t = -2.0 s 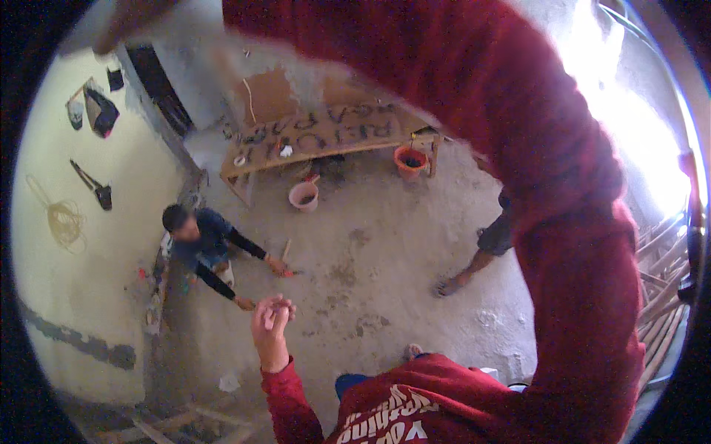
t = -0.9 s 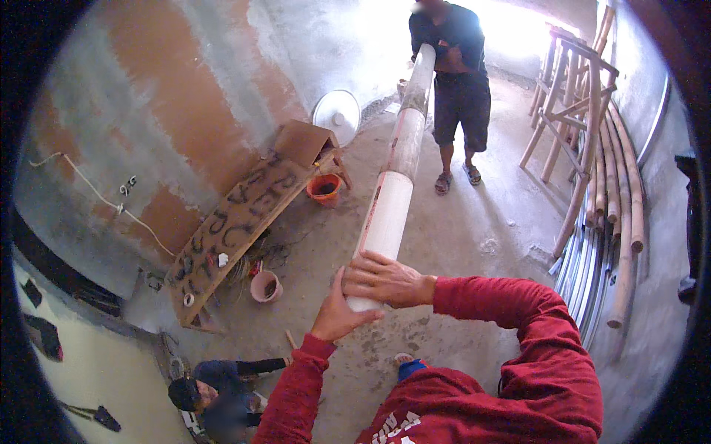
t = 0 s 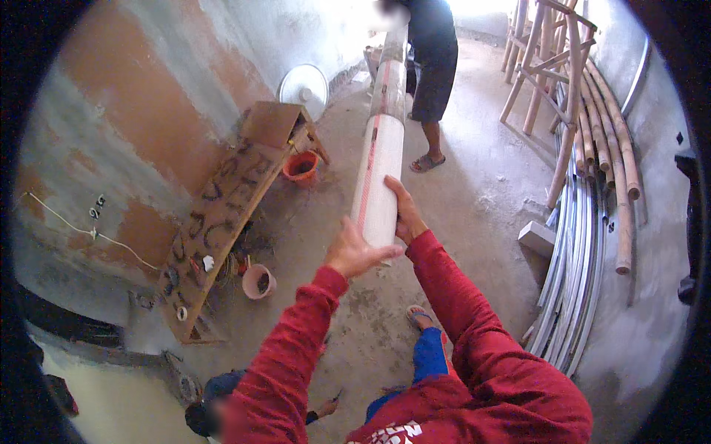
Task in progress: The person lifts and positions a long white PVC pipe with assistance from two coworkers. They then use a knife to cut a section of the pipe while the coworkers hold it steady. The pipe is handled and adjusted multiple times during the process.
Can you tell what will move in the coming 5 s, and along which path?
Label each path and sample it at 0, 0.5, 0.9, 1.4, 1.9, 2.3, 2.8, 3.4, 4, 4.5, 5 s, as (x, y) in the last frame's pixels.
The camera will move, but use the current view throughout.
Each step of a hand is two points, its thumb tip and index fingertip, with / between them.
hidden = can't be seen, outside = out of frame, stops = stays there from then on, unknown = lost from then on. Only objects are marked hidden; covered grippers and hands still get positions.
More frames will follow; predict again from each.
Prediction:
long white PVC pipe: (384, 139) (396, 149) (364, 172) (326, 228) (186, 338) (186, 338) (186, 338) (186, 338) (386, 136) (386, 136) (385, 128)
long-nose pliers with green and black handles: (337, 397) (337, 397) (337, 397) (337, 397) (337, 397) (343, 376) (346, 350) (434, 294) (408, 307) (409, 275) (411, 262)
left hand: (396, 247)/(353, 223) (408, 233)/(382, 221) (401, 239)/(377, 229) (402, 248)/(389, 226) outside outside (321, 420)/(323, 410) (346, 288)/(348, 277) (410, 204)/(405, 206) (409, 194)/(407, 196) (409, 190)/(405, 193)
right hand: (388, 177)/(369, 182) (398, 183)/(385, 189) (388, 191)/(382, 194) (443, 130)/(443, 120) (432, 327)/(424, 318) (312, 385)/(308, 375) (323, 369)/(326, 367) (366, 322)/(393, 299) (385, 305)/(384, 300) (388, 280)/(388, 277) (390, 264)/(391, 263)

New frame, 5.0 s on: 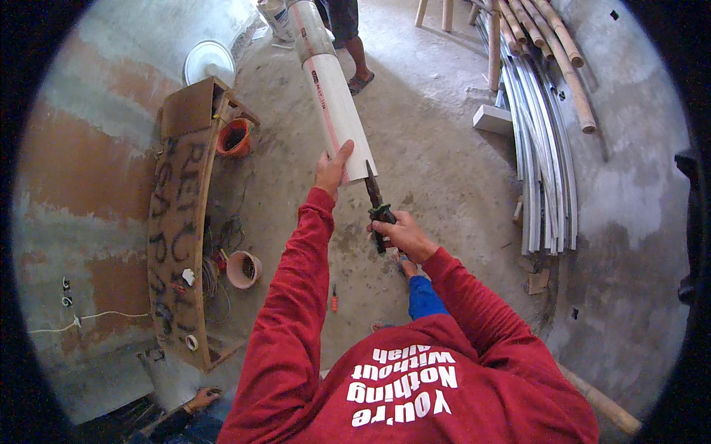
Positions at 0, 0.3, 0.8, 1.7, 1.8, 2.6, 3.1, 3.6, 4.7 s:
long white PVC pipe: (329, 87) (326, 81) (324, 69) (323, 84) (322, 85) (318, 70) (333, 284) (337, 240) (360, 354)
long-nose pliers with green and black handles: (379, 209) (376, 203) (370, 198) (364, 190) (364, 190) (359, 168) (358, 164) (357, 160) (359, 179)
left hand: (349, 144)/(341, 150) (345, 141)/(338, 145) (340, 137)/(335, 145) (330, 121)/(322, 134) (331, 123)/(321, 135) (359, 170)/(363, 185) (372, 160)/(371, 165) (370, 155)/(366, 156) (372, 177)/(369, 176)
right hand: (374, 225)/(372, 224) (370, 220)/(370, 222) (363, 216)/(363, 216) (352, 203)/(352, 201) (352, 204)/(352, 201) (351, 195)/(350, 196) (356, 178)/(348, 181) (357, 170)/(349, 172) (353, 186)/(347, 190)

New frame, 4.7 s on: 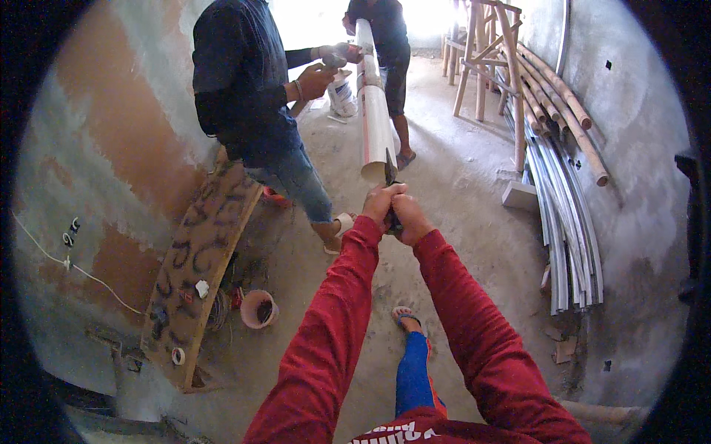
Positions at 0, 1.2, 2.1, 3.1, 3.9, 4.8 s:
long white PVC pipe: (372, 105) (376, 103) (375, 110) (372, 113) (371, 112) (372, 126)
long-nose pliers with green and black handles: (391, 182) (392, 180) (393, 186) (389, 189) (385, 192) (386, 204)
left hand: (402, 184)/(399, 188) (402, 184)/(401, 187) (403, 188)/(401, 193) (398, 192)/(398, 195) (395, 196)/(395, 200) (395, 206)/(394, 214)
right hand: (385, 199)/(380, 202) (386, 201)/(380, 201) (386, 203)/(380, 204) (387, 211)/(380, 209) (383, 213)/(374, 212) (382, 222)/(375, 226)

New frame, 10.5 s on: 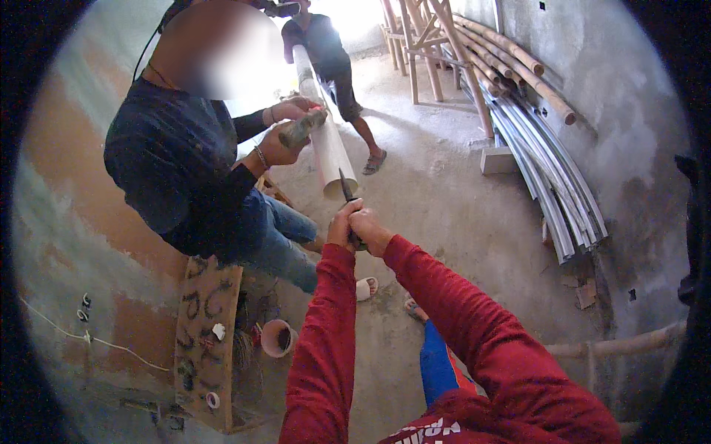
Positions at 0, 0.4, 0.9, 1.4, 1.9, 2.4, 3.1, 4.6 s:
long white PVC pipe: (324, 131) (326, 131) (330, 136) (331, 139) (337, 144) (343, 145) (339, 145) (333, 141)
long-nose pliers with green and black handles: (349, 198) (355, 197) (357, 202) (359, 205) (367, 213) (374, 211) (371, 216) (365, 211)
left hand: (355, 201)/(358, 205) (361, 198)/(364, 205) (364, 207)/(366, 210) (366, 205)/(368, 212) (373, 216)/(376, 223) (381, 215)/(385, 221) (378, 218)/(381, 224) (382, 229)/(380, 219)
right hand: (348, 217)/(343, 223) (354, 215)/(346, 221) (356, 220)/(350, 224) (356, 225)/(352, 224) (365, 230)/(359, 235) (374, 235)/(368, 236) (369, 241)/(366, 243) (365, 238)/(361, 242)

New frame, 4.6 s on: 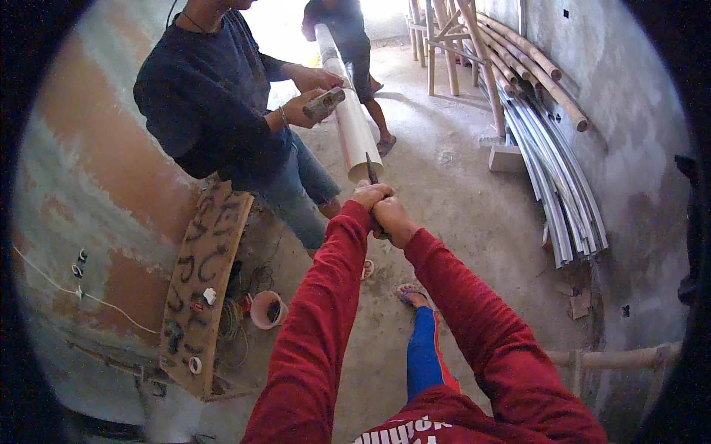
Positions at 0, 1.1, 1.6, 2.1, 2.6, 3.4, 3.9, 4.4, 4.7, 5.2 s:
long white PVC pipe: (349, 111) (350, 114) (350, 118) (348, 124) (346, 122) (343, 127) (302, 81) (302, 81) (381, 83) (389, 78)
long-nose pliers with green and black handles: (373, 180) (375, 183) (373, 186) (370, 185) (366, 189) (364, 192) (375, 309) (429, 204) (462, 196) (435, 163)
left hand: (388, 200)/(387, 191) (389, 197)/(386, 196) (390, 197)/(387, 195) (385, 200)/(384, 195) (382, 203)/(376, 200) (381, 209)/(379, 203) (318, 353)/(313, 343) (362, 168)/(353, 173) (402, 136)/(394, 148) (403, 124)/(401, 136)
right hand: (371, 205)/(366, 209) (371, 209)/(369, 211) (373, 207)/(369, 211) (369, 212)/(366, 213) (366, 216)/(363, 217) (359, 228)/(360, 230) (368, 328)/(364, 323) (435, 221)/(427, 220) (463, 212)/(455, 211) (436, 174)/(434, 177)

